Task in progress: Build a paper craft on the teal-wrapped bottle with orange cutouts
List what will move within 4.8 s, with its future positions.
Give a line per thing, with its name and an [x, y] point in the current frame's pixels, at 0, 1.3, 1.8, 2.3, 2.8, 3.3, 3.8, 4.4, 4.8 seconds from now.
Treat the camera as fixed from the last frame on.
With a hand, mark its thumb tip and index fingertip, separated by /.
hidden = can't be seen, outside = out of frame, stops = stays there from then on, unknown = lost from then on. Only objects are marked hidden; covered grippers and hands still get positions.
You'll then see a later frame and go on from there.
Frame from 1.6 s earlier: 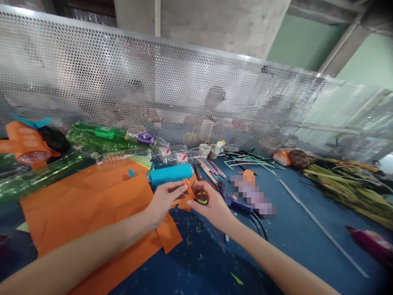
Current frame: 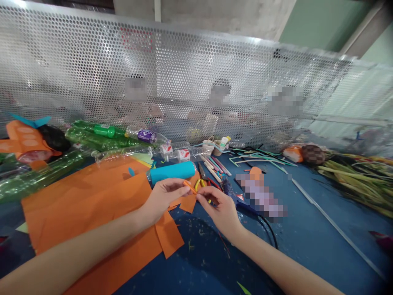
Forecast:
small folded orange paper strip: [191, 188] [191, 195] [192, 197] [193, 197] [193, 195] [193, 192] [192, 193] [191, 191] [193, 190]
left hand: [189, 188]/[190, 187] [193, 196]/[192, 195] [192, 198]/[194, 198] [192, 197]/[196, 198] [192, 196]/[194, 195] [187, 193]/[190, 191] [189, 194]/[189, 193] [186, 188]/[185, 188] [180, 179]/[178, 182]

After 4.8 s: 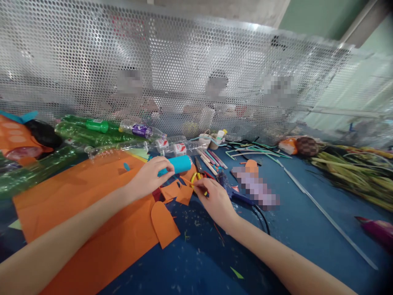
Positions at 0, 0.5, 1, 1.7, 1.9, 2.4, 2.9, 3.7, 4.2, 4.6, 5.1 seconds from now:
small folded orange paper strip: [188, 183] [192, 186] [191, 190] [191, 190] [185, 193] [184, 201] [183, 208] stops
left hand: [175, 173]/[173, 176] [161, 209]/[163, 205] [142, 207]/[157, 202] [170, 193]/[172, 193] [181, 207]/[180, 199] [186, 210]/[179, 207] [180, 215]/[179, 216] [178, 211]/[180, 216] [181, 213]/[180, 215] stops
right hand: [197, 188]/[194, 188] [198, 188]/[194, 189] [197, 191]/[194, 192] [197, 192]/[192, 191] [196, 198]/[184, 191] [187, 206]/[188, 208] [190, 212]/[188, 215] [189, 213]/[185, 215] [187, 211]/[187, 215] stops

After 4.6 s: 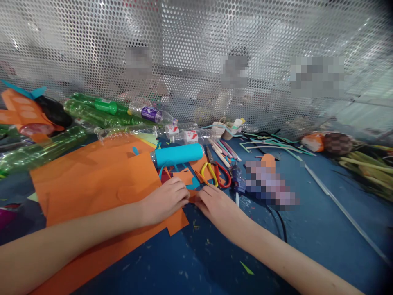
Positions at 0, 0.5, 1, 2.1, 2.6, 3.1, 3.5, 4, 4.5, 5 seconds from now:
left hand: [190, 201]/[186, 203] [191, 204]/[186, 204] [190, 201]/[185, 204] [192, 203]/[191, 204] [191, 202]/[191, 204] [192, 201]/[192, 203] [191, 201]/[192, 203] [193, 199]/[192, 200] stops

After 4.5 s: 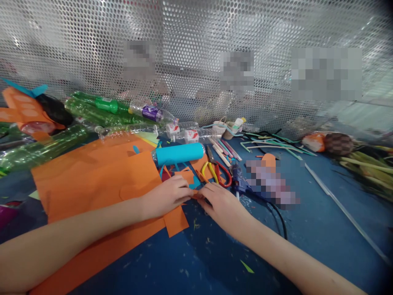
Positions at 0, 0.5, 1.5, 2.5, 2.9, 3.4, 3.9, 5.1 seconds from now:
small folded orange paper strip: [196, 193] [195, 194] [196, 193] [196, 192] [195, 192] [195, 191] [199, 190] [203, 172]
left hand: [192, 197]/[195, 198] [194, 197]/[193, 198] [193, 195]/[194, 197] [194, 195]/[195, 196] [193, 193]/[195, 195] [195, 194]/[196, 195] [196, 190]/[192, 192] [205, 170]/[206, 172]
right hand: [201, 198]/[199, 200] [199, 197]/[199, 199] [200, 195]/[199, 197] [200, 193]/[199, 195] [201, 193]/[198, 195] [200, 192]/[200, 193] [201, 192]/[200, 189] [208, 178]/[203, 177]

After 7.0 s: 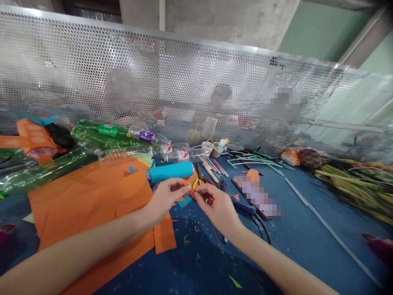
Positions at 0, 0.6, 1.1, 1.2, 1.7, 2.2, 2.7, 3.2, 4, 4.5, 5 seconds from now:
left hand: [192, 186]/[190, 189] [194, 189]/[193, 190] [193, 188]/[193, 189] [192, 186]/[194, 187] [188, 181]/[191, 183] [188, 182]/[192, 184] [190, 182]/[192, 183] [191, 190]/[191, 190] [190, 195]/[191, 195] stops
right hand: [197, 194]/[194, 194] [196, 196]/[194, 196] [197, 195]/[195, 195] [196, 194]/[195, 194] [196, 192]/[194, 192] [196, 192]/[195, 193] [197, 191]/[195, 193] [193, 197]/[191, 199] [256, 189]/[258, 198] [252, 187]/[253, 194] [251, 185]/[252, 193]

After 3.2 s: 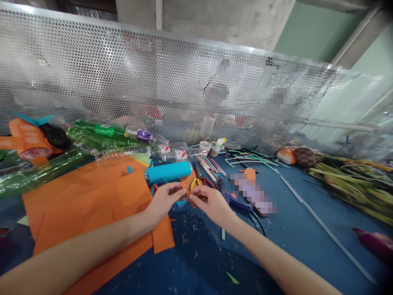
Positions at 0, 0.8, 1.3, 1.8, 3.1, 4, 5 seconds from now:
dark blue hot glue gun: [232, 201] [232, 201] [232, 201] [232, 201] [223, 186] [200, 202] [201, 202]
right hand: [191, 196]/[189, 198] [252, 187]/[255, 196] [248, 185]/[250, 192] [248, 184]/[249, 191] [230, 192]/[228, 187] [204, 211]/[203, 214] [204, 212]/[202, 214]

